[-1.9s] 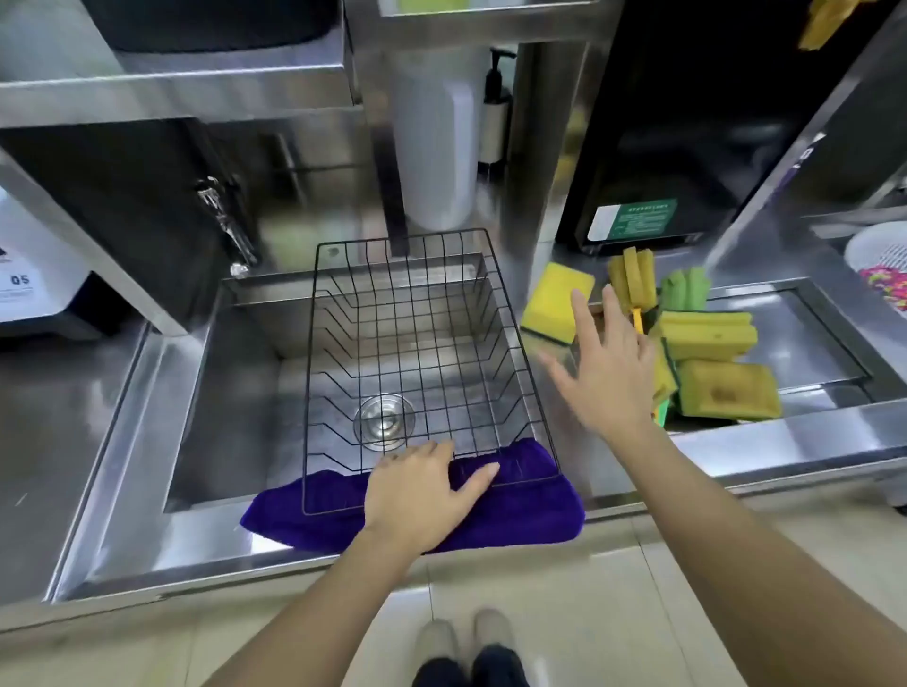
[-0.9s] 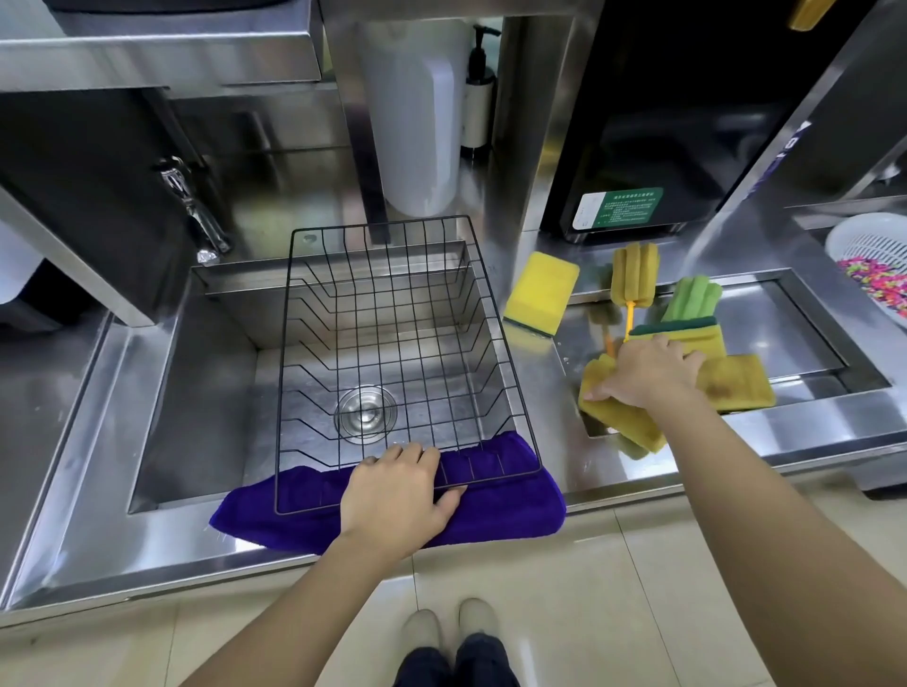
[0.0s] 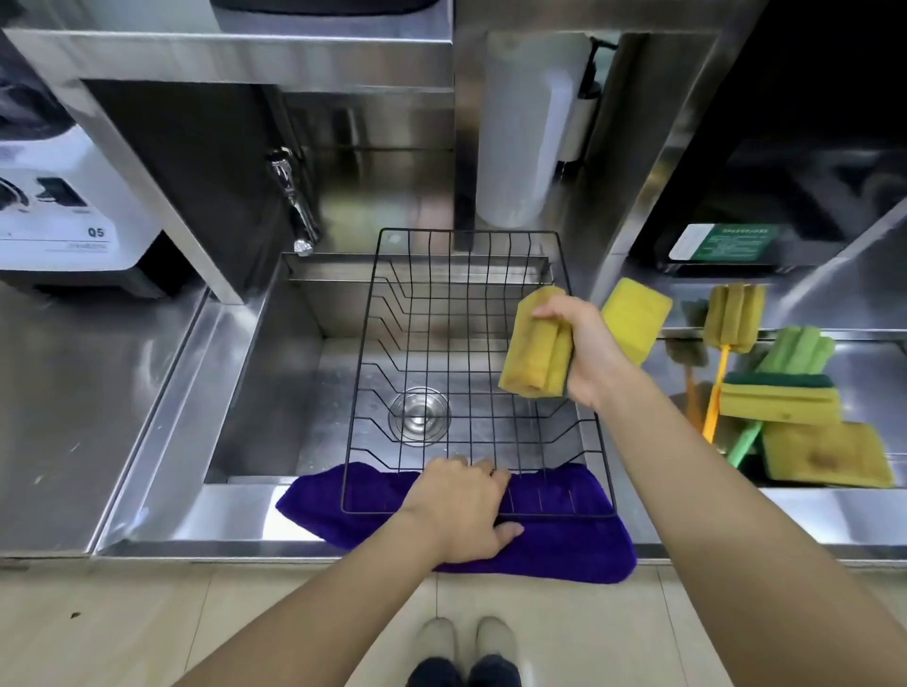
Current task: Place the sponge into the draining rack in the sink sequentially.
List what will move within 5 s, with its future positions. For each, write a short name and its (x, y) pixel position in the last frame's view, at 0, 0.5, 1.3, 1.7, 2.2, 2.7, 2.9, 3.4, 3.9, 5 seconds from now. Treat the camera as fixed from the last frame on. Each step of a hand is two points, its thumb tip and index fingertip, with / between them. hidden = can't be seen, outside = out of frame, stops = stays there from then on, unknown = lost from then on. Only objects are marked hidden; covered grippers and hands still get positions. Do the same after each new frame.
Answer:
yellow and green sponge: (537, 346) (461, 298) (424, 297) (426, 292) (439, 292) stops
yellow and green sponge: (633, 319) (633, 319) (633, 319) (633, 319) (633, 319) (624, 329) (635, 324) (462, 303) (439, 337) (438, 340)
left hand: (521, 515)/(494, 466) (545, 512)/(517, 469) (543, 509)/(511, 467) (542, 509)/(512, 467) (540, 513)/(509, 473) stops
right hand: (524, 310)/(531, 309) (441, 304)/(477, 269) (440, 321)/(436, 274) (448, 308)/(433, 286) (508, 253)/(508, 233) (615, 313)/(641, 334) (617, 309)/(646, 320) (473, 333)/(490, 287) (458, 358)/(468, 328) (455, 299)/(482, 297)

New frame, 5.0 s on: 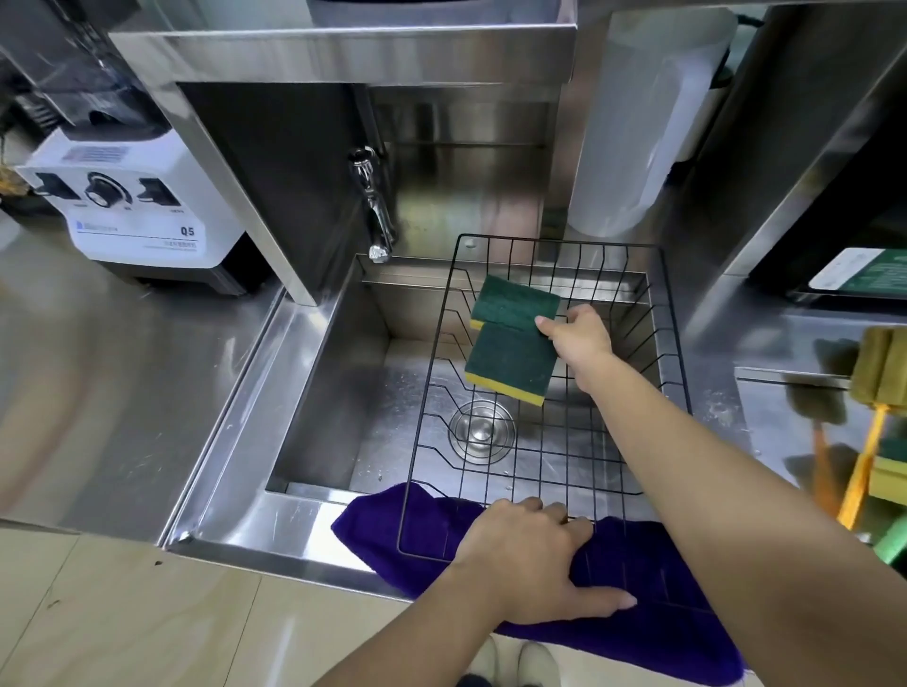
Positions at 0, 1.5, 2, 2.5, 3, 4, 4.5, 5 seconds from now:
yellow and green sponge: (890, 472) (890, 472) (890, 472) outside (663, 319) (510, 419) (500, 413) (501, 414)
left hand: (625, 589)/(576, 523) (624, 590)/(574, 527) (634, 593)/(589, 534) (657, 607)/(596, 530) (647, 599)/(589, 528) stops
right hand: (534, 316)/(563, 314) (560, 398)/(558, 324) (741, 366)/(739, 347) outside (651, 364)/(703, 319) (517, 443)/(540, 398) (507, 448)/(538, 385) (545, 435)/(572, 376)

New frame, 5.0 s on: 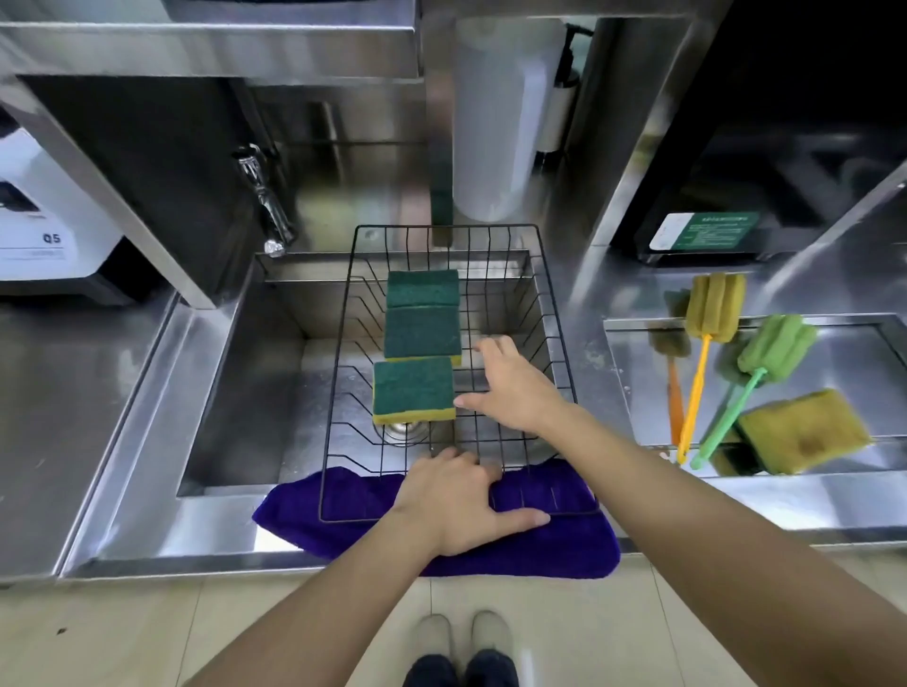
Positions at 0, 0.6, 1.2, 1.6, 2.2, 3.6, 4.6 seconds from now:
stained yellow and green sponge: (804, 431) (804, 431) (798, 351) (512, 389) (415, 444) (421, 451) (421, 431)
left hand: (541, 513)/(493, 476) (603, 513)/(548, 476) (603, 514)/(551, 476) (603, 512)/(542, 482) (600, 508)/(545, 464) (595, 501)/(549, 450) (600, 506)/(540, 478)
right hand: (452, 398)/(472, 344) (706, 367)/(752, 356) (765, 351)/(836, 358) (542, 378)/(513, 366) (423, 415)/(418, 425) (440, 484)/(411, 406) (430, 430)/(408, 398)

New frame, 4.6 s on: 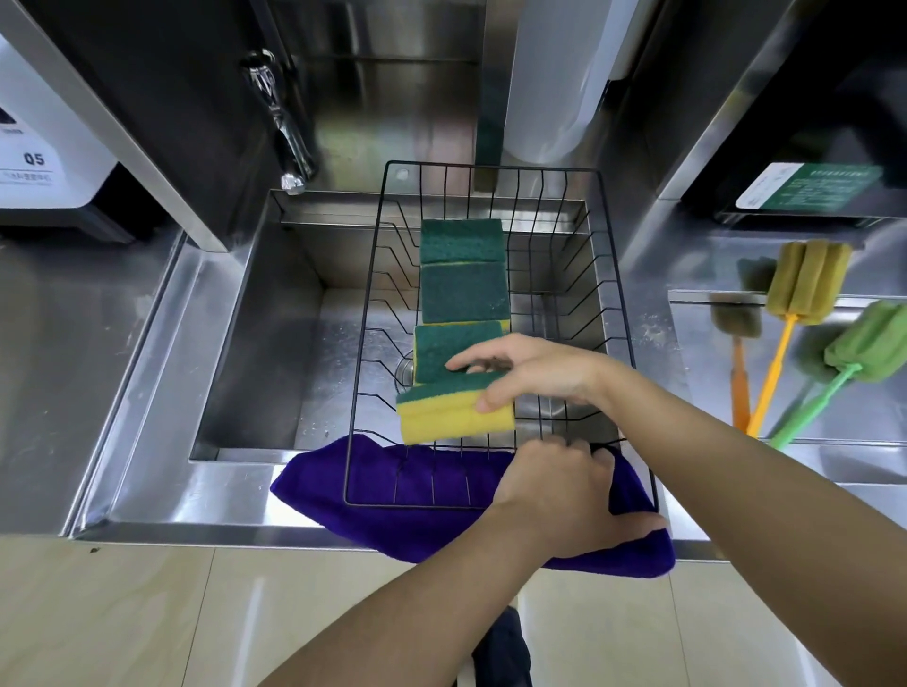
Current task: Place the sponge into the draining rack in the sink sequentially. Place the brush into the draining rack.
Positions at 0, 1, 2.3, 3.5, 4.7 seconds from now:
stained yellow and green sponge: (455, 407) (447, 423) stops
yellow sponge brush with orange handle: (789, 320) (789, 320) (800, 302) (520, 300) (522, 300)
green sponge brush: (852, 370) (852, 370) (852, 370) (852, 370) (871, 376)
left hand: (658, 508)/(585, 467) (661, 504)/(598, 454) (661, 516)/(591, 462) (655, 510)/(598, 454) (663, 518)/(590, 466)
right hand: (467, 409)/(441, 369) (461, 377)/(482, 350) (765, 353)/(772, 354) (501, 343)/(527, 330) (803, 411)/(812, 404)

